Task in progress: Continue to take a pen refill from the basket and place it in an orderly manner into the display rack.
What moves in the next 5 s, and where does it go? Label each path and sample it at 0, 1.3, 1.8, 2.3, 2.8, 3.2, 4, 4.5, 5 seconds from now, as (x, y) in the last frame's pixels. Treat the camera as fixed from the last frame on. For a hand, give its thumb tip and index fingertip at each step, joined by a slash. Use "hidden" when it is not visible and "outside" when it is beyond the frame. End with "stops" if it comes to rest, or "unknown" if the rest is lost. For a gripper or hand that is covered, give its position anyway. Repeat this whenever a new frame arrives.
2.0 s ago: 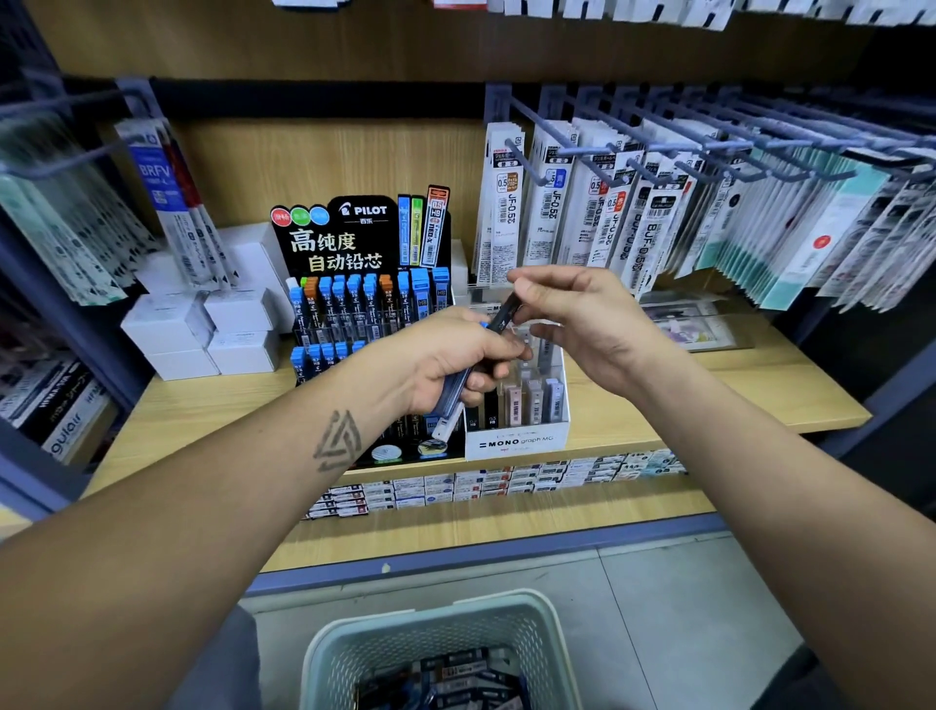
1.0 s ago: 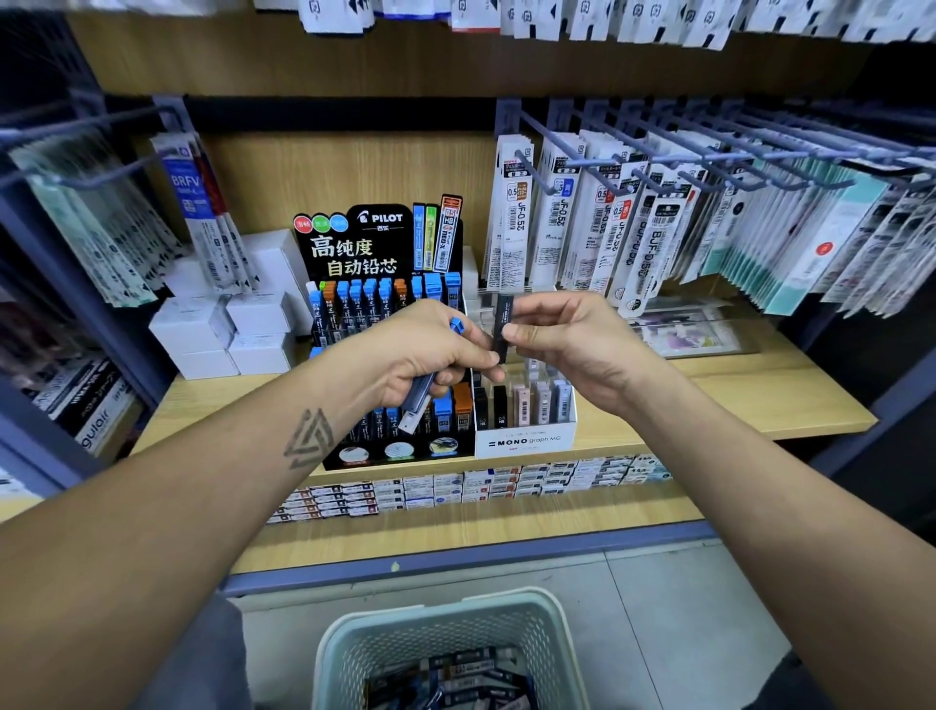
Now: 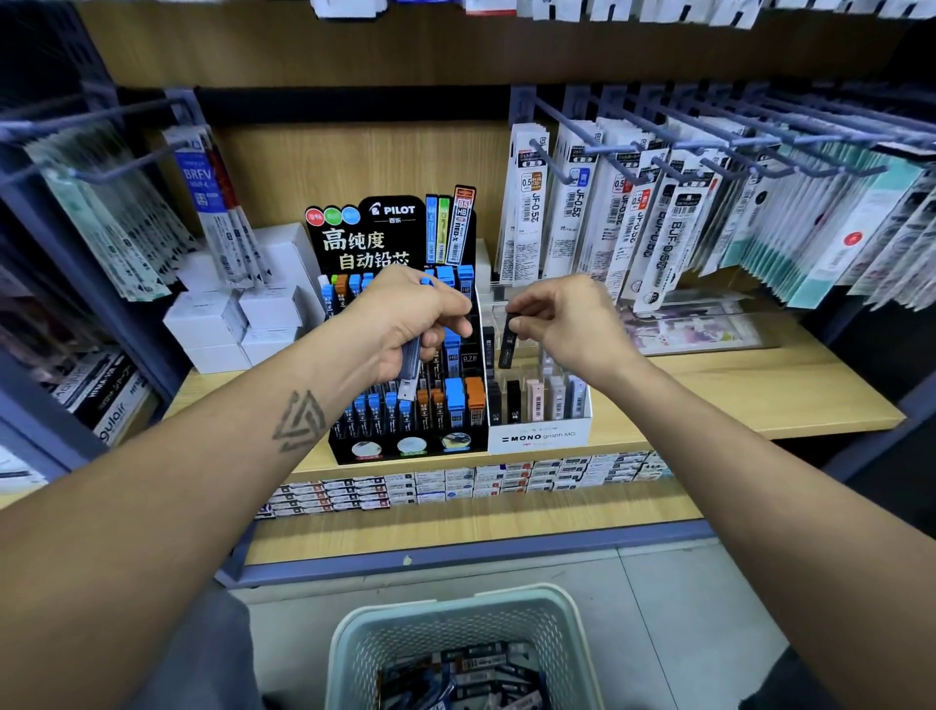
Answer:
white lead refill case: (408, 385) (462, 335) (515, 299) (576, 320) (568, 348) (567, 351) hidden hidden hidden
wide blue-capped lead case: (411, 356) (405, 330) (424, 370) (456, 370) (451, 373) (454, 377) (475, 367) (463, 306) (459, 279)
wide blue-capped lead case: hidden hidden hidden hidden hidden hidden hidden (409, 300) (379, 333)
left hand: (461, 312)/(463, 312) (405, 274)/(424, 261) (493, 316)/(491, 320) (502, 319)/(505, 320) (500, 321)/(505, 323) (507, 320)/(504, 328) (497, 296)/(523, 338) (463, 312)/(448, 319) (393, 291)/(408, 294)
right hand: (512, 323)/(505, 309) (489, 362)/(483, 343) (543, 294)/(537, 278) (588, 302)/(585, 290) (558, 326)/(554, 318) (561, 321)/(549, 315) (493, 347)/(498, 325) (479, 301)/(481, 285) (474, 262)/(465, 250)

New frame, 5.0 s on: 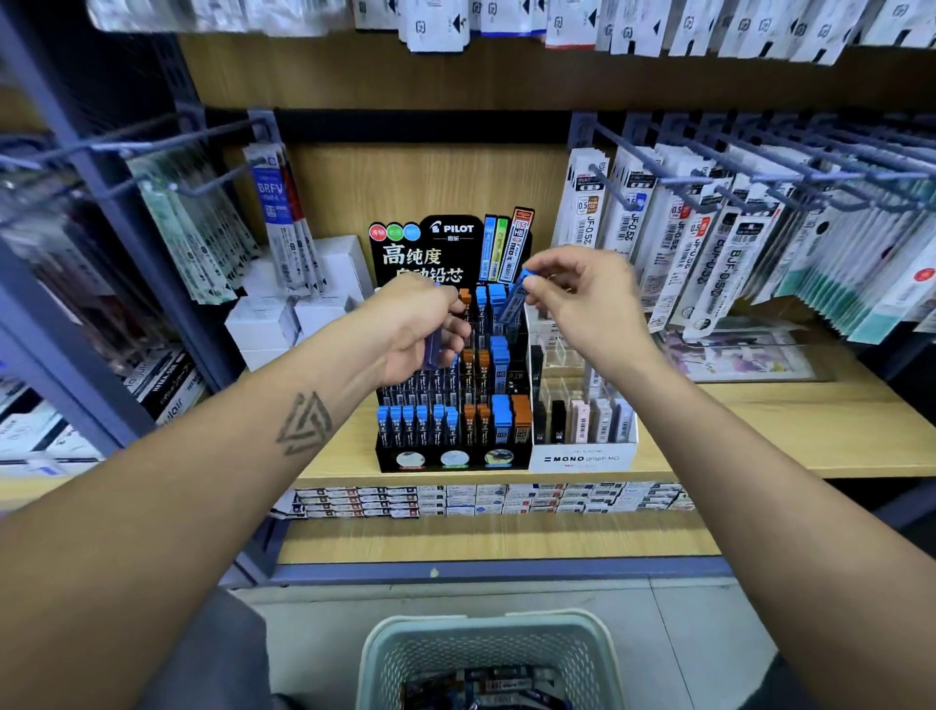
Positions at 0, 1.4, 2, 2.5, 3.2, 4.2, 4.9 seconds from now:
wide blue-capped lead case: (433, 347) (521, 329) (531, 323) (526, 307) (532, 303) (517, 299) (513, 308)
left hand: (448, 307)/(462, 310) (515, 340)/(525, 339) (471, 349)/(499, 338) (456, 349)/(499, 325) (460, 337)/(491, 320) (472, 343)/(494, 281) (460, 334)/(488, 294)
right hand: (530, 282)/(523, 271) (555, 314)/(547, 302) (546, 301)/(543, 290) (543, 285)/(536, 274) (551, 275)/(544, 264) (529, 270)/(519, 259) (535, 302)/(515, 288)

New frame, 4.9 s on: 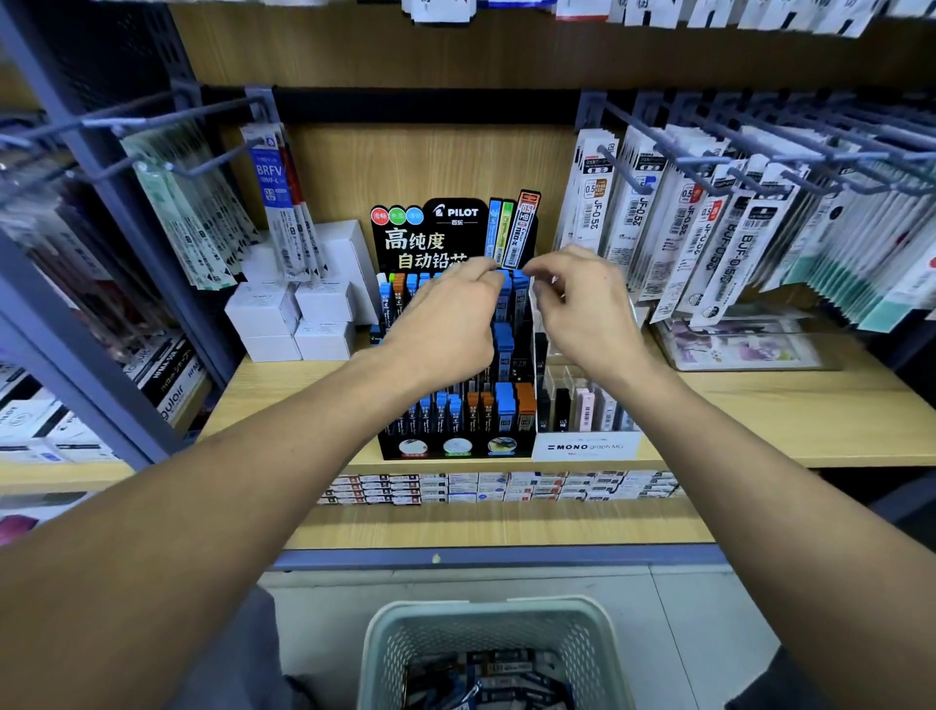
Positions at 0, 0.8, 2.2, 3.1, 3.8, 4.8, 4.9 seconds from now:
bunch of blue-capped lead cases: hidden hidden (467, 686) (481, 687) (439, 413) (410, 368) (418, 373)
orange-capped lead case: hidden hidden hidden hidden (483, 334) (483, 405) (486, 407)
left hand: (466, 322)/(495, 282) outside/(432, 692) outside/(467, 693) (513, 707)/(532, 671) (471, 429)/(497, 393) (435, 378)/(436, 354) (439, 383)/(442, 358)
right hand: (543, 289)/(523, 275) outside/(525, 677) outside/(511, 664) (503, 617)/(497, 619) (513, 314)/(506, 300) (510, 376)/(483, 389) (519, 374)/(483, 389)

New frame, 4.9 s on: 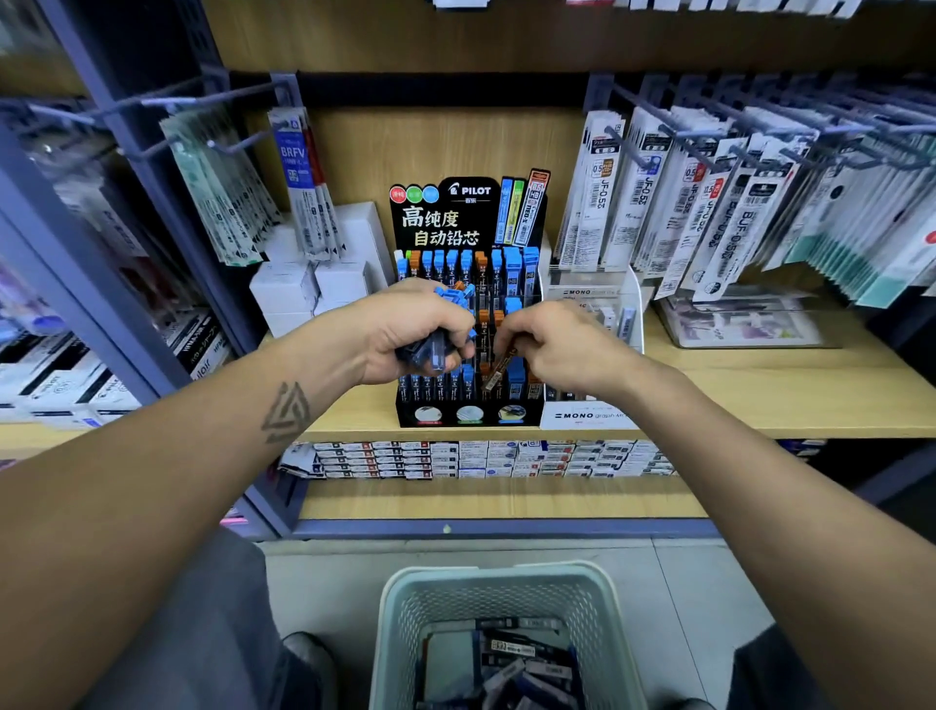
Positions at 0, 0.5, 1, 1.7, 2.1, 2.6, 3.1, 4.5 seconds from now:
bunch of blue-capped lead cases: (434, 338) (443, 338) (436, 337) (447, 363) (447, 364) (426, 358) (401, 341) (418, 348)
orange-capped lead case: hidden hidden hidden (481, 312) (485, 313) (500, 300) (481, 371) (482, 375)
left hand: (454, 348)/(457, 324) (464, 349)/(469, 329) (458, 349)/(463, 328) (469, 376)/(482, 354) (473, 378)/(495, 352) (448, 373)/(471, 348) (429, 356)/(439, 334) (444, 359)/(460, 337)
right hand: (527, 342)/(494, 355) (522, 341)/(506, 343) (514, 353)/(499, 354) (496, 319)/(484, 307) (494, 315)/(487, 305) (530, 279)/(530, 270) (484, 343)/(477, 334) (497, 352)/(485, 352)

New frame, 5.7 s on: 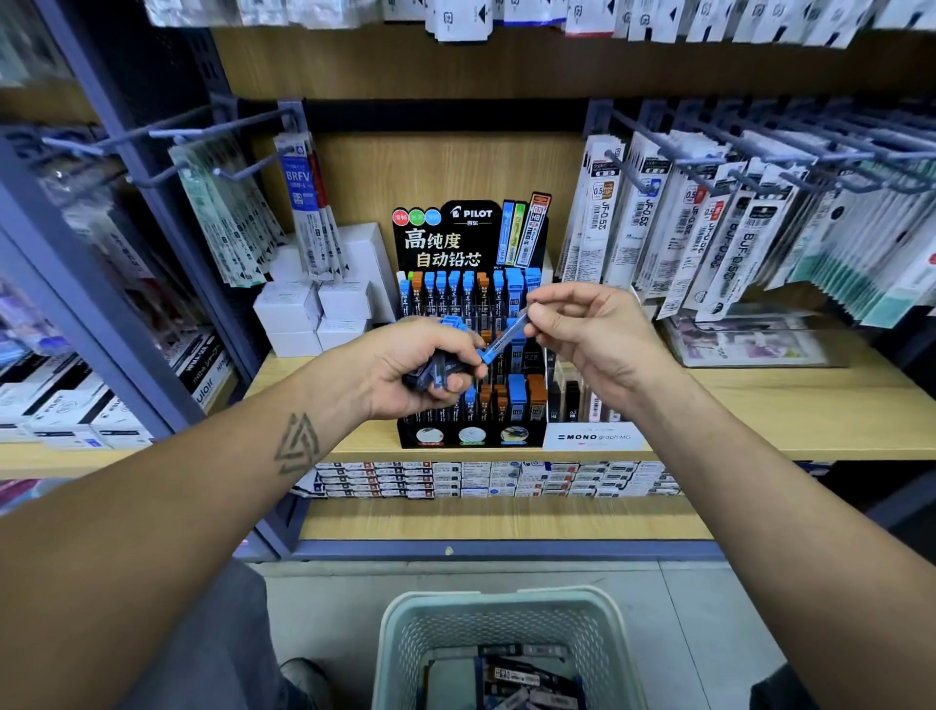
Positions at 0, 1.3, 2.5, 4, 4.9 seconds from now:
bunch of blue-capped lead cases: (437, 365) (393, 348) (416, 362) (402, 335) (361, 359)
slim blue-capped lead case: (505, 338) (458, 358) hidden hidden hidden
slim blue-capped lead case: hidden hidden hidden (439, 344) (434, 377)
left hand: (473, 369)/(478, 349) (416, 342)/(410, 331) (442, 342)/(440, 337) (425, 315)/(417, 309) (387, 340)/(381, 334)
right hand: (533, 318)/(529, 302) (471, 328)/(467, 320) (414, 404)/(420, 301) (451, 351)/(443, 337) (431, 380)/(426, 367)

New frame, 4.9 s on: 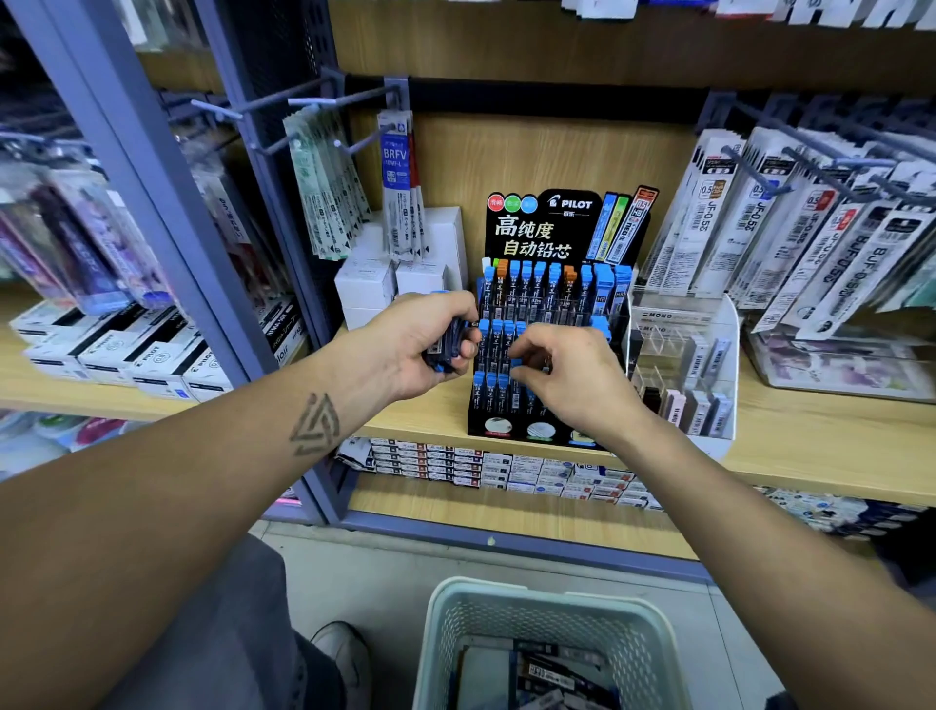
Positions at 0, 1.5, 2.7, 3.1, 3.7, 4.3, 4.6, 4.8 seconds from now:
bunch of blue-capped lead cases: (448, 343) (496, 357) (438, 360) (427, 350) (447, 357) (475, 374) (469, 384) (468, 380)
blue-capped lead case with white label: hidden hidden hidden hidden hidden (480, 370) (489, 357) (491, 351)
left hand: (474, 326)/(471, 320) (533, 333)/(543, 337) (481, 332)/(472, 340) (474, 315)/(455, 327) (492, 310)/(481, 341) (503, 306)/(513, 353) (516, 306)/(521, 349) (529, 308)/(526, 347)
right hand: (512, 372)/(508, 358) (509, 385)/(517, 315) (531, 339)/(525, 320) (505, 360)/(499, 353) (507, 354)/(499, 349) (493, 360)/(496, 329) (516, 344)/(518, 320) (527, 338)/(522, 317)

